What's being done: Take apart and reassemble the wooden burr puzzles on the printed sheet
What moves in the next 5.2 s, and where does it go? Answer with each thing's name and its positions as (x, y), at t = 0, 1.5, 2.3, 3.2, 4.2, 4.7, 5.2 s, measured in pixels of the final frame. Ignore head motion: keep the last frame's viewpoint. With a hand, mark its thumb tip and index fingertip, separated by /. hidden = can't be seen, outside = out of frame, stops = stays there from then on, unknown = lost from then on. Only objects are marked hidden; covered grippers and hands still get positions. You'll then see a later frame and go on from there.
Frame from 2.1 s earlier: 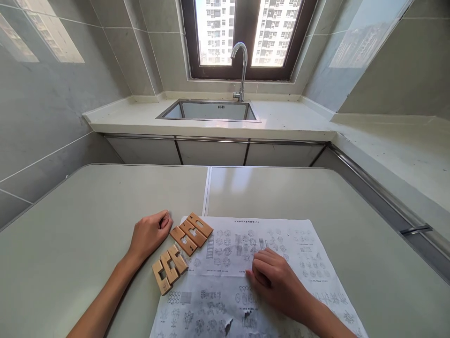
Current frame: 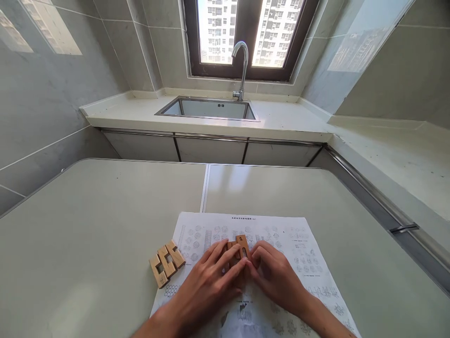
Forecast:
flat slotted wooden plank marked 1: hidden (233, 271) (240, 268) (241, 264) (246, 268) (250, 275) (251, 272)
flat slotted wooden plank marked 2: (243, 248) (255, 300) (273, 262) (258, 255) (246, 271) (241, 281) (242, 279)
flat slotted wooden plank: (233, 253) hidden (235, 267) stops
left hand: (234, 283)/(249, 262) (242, 308)/(239, 249) (235, 260)/(225, 279) (231, 258)/(230, 275) (237, 266)/(234, 280) (238, 270)/(239, 280) (238, 271)/(237, 287)
right hand: (252, 260)/(258, 271) outside/(243, 272) (311, 283)/(258, 250) (271, 285)/(253, 236) (253, 314)/(241, 246) (248, 333)/(235, 251) (249, 327)/(237, 249)

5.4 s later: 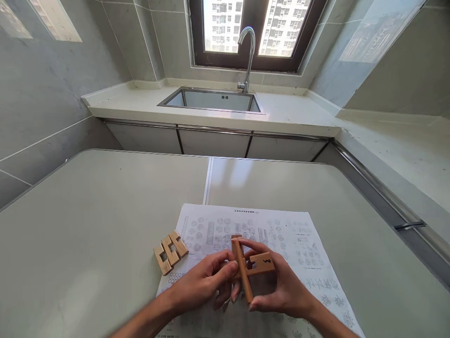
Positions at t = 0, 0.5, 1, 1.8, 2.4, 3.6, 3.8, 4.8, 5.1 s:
flat slotted wooden plank marked 1: (255, 265) (253, 264) (253, 266) (239, 241) (248, 270) (236, 311) (236, 309) (232, 332) (234, 329)
flat slotted wooden plank marked 2: (243, 271) (244, 271) (244, 273) (233, 247) (237, 273) (232, 310) (234, 307) (240, 307) (240, 303)
flat slotted wooden plank: (238, 255) (238, 255) (238, 255) (241, 264) (262, 250) (252, 301) (251, 303) (237, 307) (235, 306)
left hand: (242, 261)/(244, 276) (243, 264)/(240, 278) (243, 264)/(243, 277) (231, 244)/(231, 254) (233, 258)/(236, 275) (236, 300)/(235, 318) (240, 297)/(237, 312) (246, 285)/(252, 296) (247, 286)/(253, 288)
right hand: (249, 315)/(238, 243) (250, 316)/(239, 242) (250, 319)/(239, 243) (243, 281)/(238, 242) (285, 275)/(252, 231) outside/(237, 265) outside/(234, 267) outside/(233, 283) outside/(233, 277)

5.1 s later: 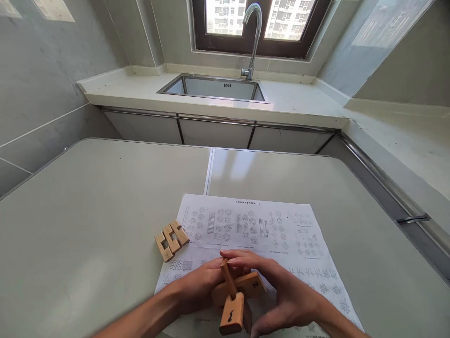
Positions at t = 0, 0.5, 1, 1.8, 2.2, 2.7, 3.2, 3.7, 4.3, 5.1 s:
flat slotted wooden plank marked 1: (232, 313) (240, 308) (252, 273) (297, 203) (297, 206) stops
flat slotted wooden plank marked 2: (238, 289) (242, 291) (252, 269) (298, 201) (298, 204) stops
flat slotted wooden plank: (234, 292) (237, 288) (255, 277) (297, 205) (300, 206) stops
light notched wooden bar: (164, 247) (164, 247) (164, 247) (164, 247) (164, 247) (164, 247) (165, 251) (185, 249) (229, 247) (227, 248)
light notched wooden bar marked 2: (172, 239) (172, 239) (172, 239) (172, 239) (172, 239) (172, 239) (171, 241) (193, 242) (235, 244) (233, 244)
light notched wooden bar marked 1: (180, 233) (180, 233) (180, 233) (180, 233) (180, 233) (180, 233) (180, 233) (202, 235) (243, 243) (255, 233)
left hand: (246, 273)/(251, 276) (250, 264)/(245, 280) (248, 265)/(253, 268) (250, 272)/(250, 269) (251, 274)/(250, 274) (238, 271)/(239, 273) (188, 247)/(175, 222) (205, 251)/(197, 222) (240, 265)/(241, 227) (235, 268)/(228, 228)
right hand: outside/(233, 265) outside/(234, 260) (260, 334)/(249, 234) (287, 205)/(299, 194) (291, 202)/(298, 200) (306, 206)/(313, 196) (258, 244)/(251, 245) (257, 241)/(252, 244) (254, 245)/(253, 241) (253, 248)/(255, 233)

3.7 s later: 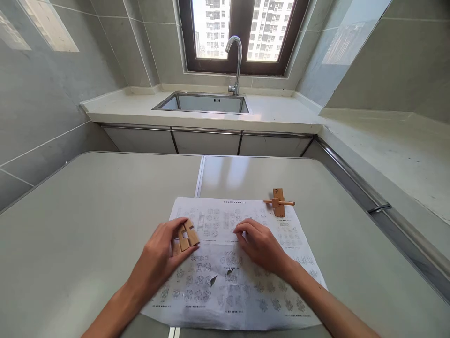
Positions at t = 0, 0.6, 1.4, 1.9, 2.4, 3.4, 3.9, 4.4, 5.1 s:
light notched wooden bar: (175, 243) (215, 241) (210, 238) (208, 236) (202, 229) stops
light notched wooden bar marked 2: (183, 238) (222, 239) (219, 239) (219, 239) (220, 238) (220, 239) (208, 225) (199, 220) (194, 223)
light notched wooden bar marked 1: (191, 232) (230, 239) (238, 227) (229, 236) (230, 231) (234, 228) (234, 228) (236, 231) (226, 240)
left hand: (194, 245)/(186, 220) (227, 259)/(226, 223) (220, 258)/(215, 225) (220, 258)/(216, 227) (212, 248)/(207, 221) (221, 253)/(222, 226) (212, 244)/(208, 213) (202, 231)/(198, 211) (223, 263)/(221, 268)
right hand: (241, 235)/(235, 237) (238, 239)/(237, 235) (235, 239)/(238, 227) (233, 241)/(227, 232) (243, 233)/(230, 231) (238, 231)/(238, 225) (239, 231)/(236, 230) (244, 231)/(239, 234) (231, 267)/(220, 264)

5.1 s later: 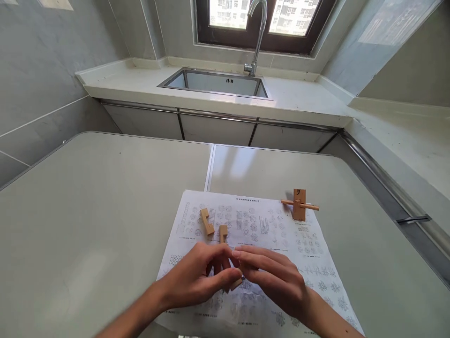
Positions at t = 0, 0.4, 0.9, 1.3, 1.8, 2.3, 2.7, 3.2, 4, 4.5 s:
light notched wooden bar: (224, 238) (224, 238) (232, 236) (237, 235) (232, 256) (230, 255) (227, 251) (228, 249) (194, 214) (220, 237)
light notched wooden bar marked 2: (207, 222) (207, 222) (207, 222) (207, 222) (207, 222) (207, 222) (207, 222) (207, 222) (204, 223) (227, 220)
light notched wooden bar marked 1: (242, 244) (235, 252) (219, 231) (221, 237) (229, 250) (231, 254) (232, 256) (234, 257) (200, 218) (224, 243)
left hand: (240, 274)/(237, 277) (230, 245)/(230, 251) (226, 242)/(220, 208) (233, 257)/(227, 217) (241, 273)/(237, 232) (244, 279)/(239, 239) (246, 280)/(239, 240) (245, 287)/(241, 241) (214, 227)/(200, 204) (237, 264)/(230, 228)
right hand: (250, 278)/(239, 276) (240, 261)/(242, 232) (234, 264)/(222, 253) (250, 240)/(244, 238) (245, 259)/(243, 246) (246, 257)/(242, 254) (248, 254)/(241, 252) (248, 254)/(241, 252) (246, 250)/(240, 243) (242, 254)/(237, 239)

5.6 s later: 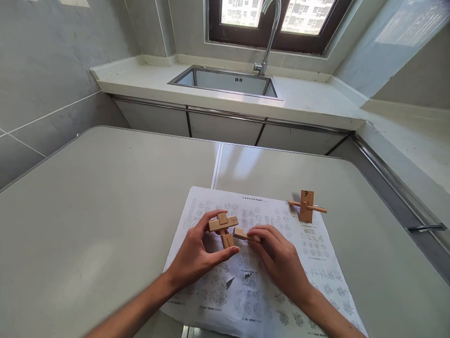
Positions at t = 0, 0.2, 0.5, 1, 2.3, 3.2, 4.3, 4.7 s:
light notched wooden bar: (223, 223) (221, 222) (231, 232) (235, 239) (236, 257) (271, 212) (286, 202) (286, 202)
light notched wooden bar marked 2: (243, 235) (247, 233) (247, 241) (248, 243) (244, 264) (270, 218) (286, 204) (286, 204)
light notched wooden bar marked 1: (225, 230) (223, 228) (233, 240) (237, 246) (241, 253) (268, 210) (284, 200) (284, 200)
left hand: (240, 249)/(229, 214) (238, 246)/(227, 214) (246, 262)/(237, 224) (249, 270)/(241, 228) (240, 266)/(249, 243) (232, 247)/(236, 219) (230, 247)/(236, 248) (231, 247)/(232, 255)
right hand: (254, 240)/(248, 237) (253, 242)/(250, 239) (251, 247)/(251, 249) (255, 248)/(251, 245) (252, 251)/(244, 260) (273, 217)/(266, 226) (258, 234)/(257, 245) (246, 249)/(248, 259)

